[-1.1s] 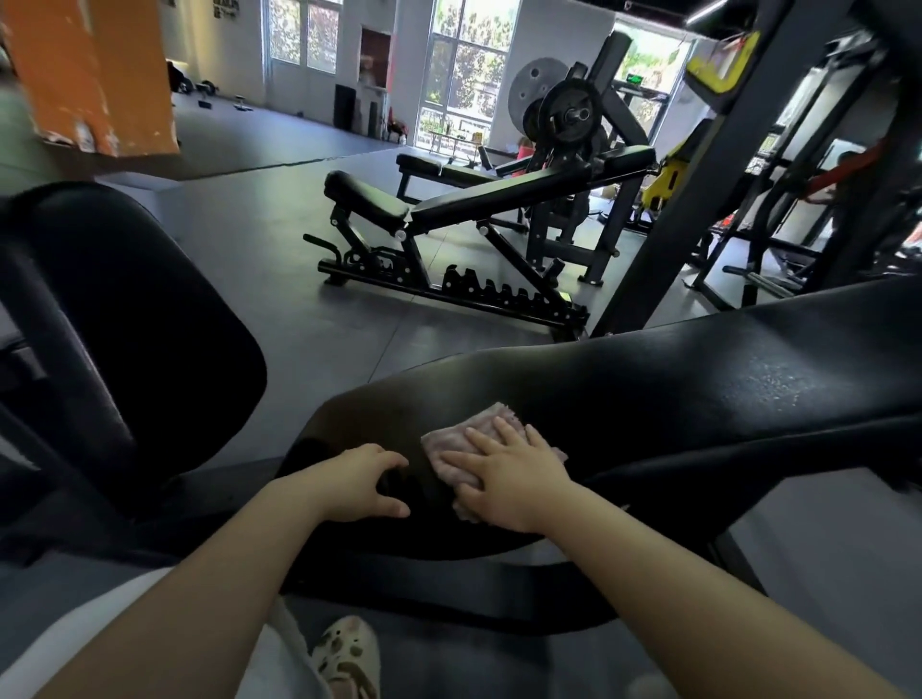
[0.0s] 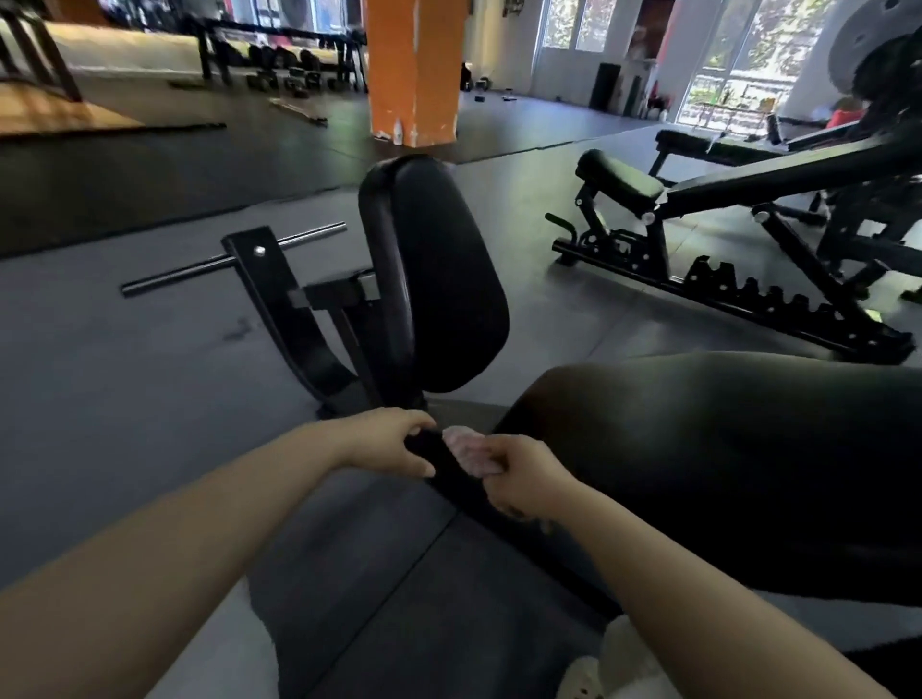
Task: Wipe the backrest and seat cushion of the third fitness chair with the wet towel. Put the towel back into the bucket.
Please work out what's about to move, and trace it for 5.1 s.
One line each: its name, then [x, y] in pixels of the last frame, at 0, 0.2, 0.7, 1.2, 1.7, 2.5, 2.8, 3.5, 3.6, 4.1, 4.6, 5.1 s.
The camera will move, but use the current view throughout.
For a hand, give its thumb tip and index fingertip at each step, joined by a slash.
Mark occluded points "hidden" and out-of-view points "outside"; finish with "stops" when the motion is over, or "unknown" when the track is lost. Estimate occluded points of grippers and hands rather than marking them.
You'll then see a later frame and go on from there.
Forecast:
pink towel: [475, 454] [415, 473] [335, 466] [274, 345] outside outside [140, 19] [277, 28] [294, 29] [349, 46] [391, 83] [423, 145]
left hand: [438, 469]/[437, 420] [378, 468]/[379, 425] [332, 426]/[330, 418] [259, 356]/[273, 325] outside [94, 0]/[91, 15] [122, 11]/[141, 26] [271, 22]/[276, 27] [290, 24]/[294, 29] [351, 42]/[353, 46] [395, 82]/[395, 82] [428, 139]/[427, 142]
right hand: [486, 478]/[457, 450] [404, 465]/[390, 447] [315, 450]/[322, 430] [257, 343]/[262, 322] outside outside [153, 16]/[165, 22] [283, 38]/[282, 27] [300, 38]/[297, 24] [347, 50]/[343, 46] [382, 85]/[381, 81] [414, 147]/[415, 151]

